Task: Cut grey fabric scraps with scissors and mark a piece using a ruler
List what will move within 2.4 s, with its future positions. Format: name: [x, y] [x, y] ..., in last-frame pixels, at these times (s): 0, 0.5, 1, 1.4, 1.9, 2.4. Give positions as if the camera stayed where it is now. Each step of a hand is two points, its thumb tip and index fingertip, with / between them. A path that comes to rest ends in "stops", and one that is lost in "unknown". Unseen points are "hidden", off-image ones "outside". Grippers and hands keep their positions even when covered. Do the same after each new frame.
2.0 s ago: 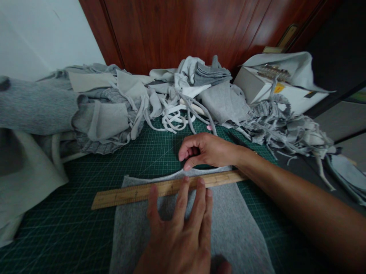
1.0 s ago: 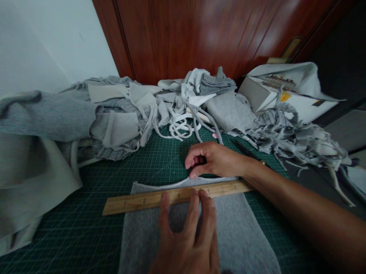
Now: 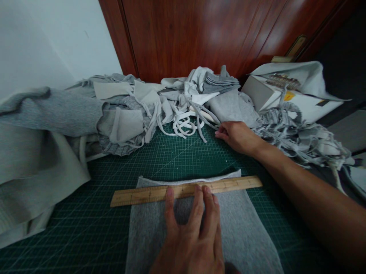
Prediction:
wooden ruler: [188, 190] [187, 190] [188, 190] [188, 190] [187, 189] [199, 181]
rectangular grey fabric piece: [199, 227] [199, 227] [199, 227] [199, 227] [199, 227] [200, 218]
pink tailor's chalk: [217, 132] [218, 132] [219, 130] [221, 121] hidden hidden
left hand: [221, 240]/[217, 203] [225, 249]/[219, 205] [223, 246]/[219, 205] [219, 242]/[218, 205] [221, 241]/[221, 205] [223, 249]/[227, 202]
right hand: [216, 134]/[219, 135] [216, 133]/[220, 136] [220, 128]/[223, 131] [216, 121]/[225, 130] [225, 174]/[234, 182] [235, 166]/[241, 172]

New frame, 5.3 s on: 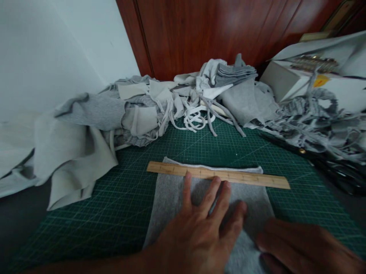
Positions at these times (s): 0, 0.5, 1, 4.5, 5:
wooden ruler: [210, 174] [208, 179] [210, 181] [207, 185] [206, 186]
left hand: [225, 233]/[242, 208] [232, 244]/[245, 214] [234, 246]/[249, 218] unknown

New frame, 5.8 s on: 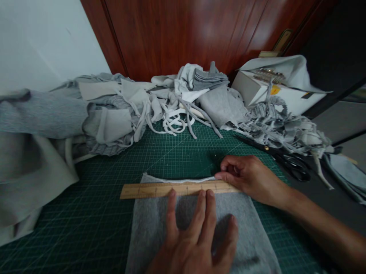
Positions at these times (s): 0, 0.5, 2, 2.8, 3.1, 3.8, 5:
wooden ruler: [190, 189] [193, 191] [197, 190] [195, 191] [196, 191] [195, 191] [195, 196]
rectangular grey fabric piece: [198, 226] [198, 226] [198, 226] [198, 226] [198, 226] [198, 226] [200, 242]
pink tailor's chalk: hidden [167, 177] [139, 183] [146, 183] [159, 183] [167, 164] [169, 169]
left hand: [220, 250]/[234, 222] [226, 247]/[223, 212] [216, 238]/[213, 216] [219, 235]/[214, 216] [218, 238]/[214, 213] [216, 238]/[212, 205] [151, 180]/[150, 187]
right hand: [216, 174]/[224, 176] [155, 187]/[157, 158] [141, 180]/[141, 187] [156, 181]/[151, 191] [164, 179]/[163, 187] [164, 166]/[162, 166] [160, 171]/[168, 176]

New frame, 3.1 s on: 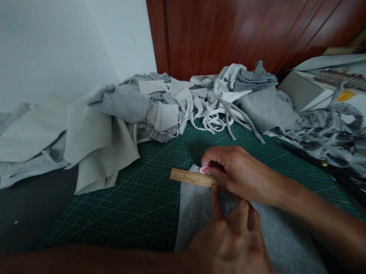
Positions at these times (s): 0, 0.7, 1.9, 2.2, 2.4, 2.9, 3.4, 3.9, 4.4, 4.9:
wooden ruler: [233, 186] [233, 186] [241, 189] [242, 190] [243, 189] [243, 190] [247, 191] [251, 193] stops
rectangular grey fabric piece: [243, 227] [243, 227] [245, 232] [246, 233] [246, 232] [245, 231] [257, 244] [267, 257] [256, 248] [251, 243]
pink tailor's chalk: [204, 170] [212, 155] [215, 160] [215, 161] [213, 164] stops
left hand: [260, 236]/[253, 212] [256, 235]/[251, 204] [196, 166]/[194, 172] [194, 159]/[191, 165] [192, 156]/[190, 162] unknown
right hand: [209, 168]/[208, 174] [209, 156]/[207, 156] [208, 160]/[212, 166] [207, 162]/[211, 169] [207, 165]/[211, 171] [206, 164]/[209, 173] [207, 165]/[210, 172] [209, 166]/[211, 172] stops

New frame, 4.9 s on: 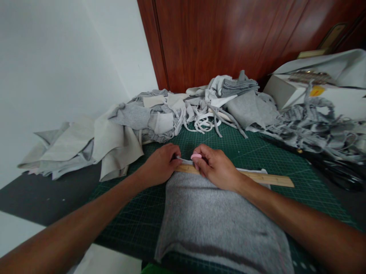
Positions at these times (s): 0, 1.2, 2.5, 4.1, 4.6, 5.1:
wooden ruler: [225, 174] [224, 175] [234, 190] [231, 186] [229, 185] [216, 179]
rectangular grey fabric piece: [223, 209] [224, 208] [223, 221] [221, 219] [217, 206] [217, 206]
pink tailor's chalk: [196, 156] hidden hidden hidden hidden [214, 153]
left hand: [179, 160]/[178, 162] [178, 220]/[199, 206] [183, 168]/[170, 175] [205, 240]/[213, 229] [234, 223]/[225, 231] [230, 216]/[233, 198]
right hand: [193, 157]/[195, 162] [195, 165]/[188, 170] [200, 191]/[203, 188] [200, 181]/[201, 181] [201, 176]/[199, 185] [211, 151]/[209, 155]

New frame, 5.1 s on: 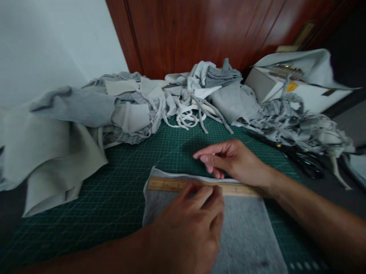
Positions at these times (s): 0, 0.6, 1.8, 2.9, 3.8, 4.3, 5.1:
wooden ruler: [206, 187] [216, 185] [217, 185] [217, 182] [216, 185] [220, 178] [220, 171]
rectangular grey fabric piece: [209, 222] [209, 222] [205, 207] [204, 209] [207, 217] [205, 208] [205, 198]
pink tailor's chalk: [204, 158] [284, 133] hidden hidden hidden hidden hidden
left hand: [225, 234]/[226, 207] [218, 215]/[226, 203] [222, 217]/[226, 203] [221, 217]/[229, 200] [228, 232]/[235, 200] [225, 216]/[237, 193] [224, 204]/[236, 185]
right hand: [200, 156]/[197, 160] [279, 134]/[275, 132] [256, 175]/[261, 176] [251, 168]/[255, 172] [249, 170]/[257, 176] [254, 168]/[262, 173] [255, 163]/[260, 168]

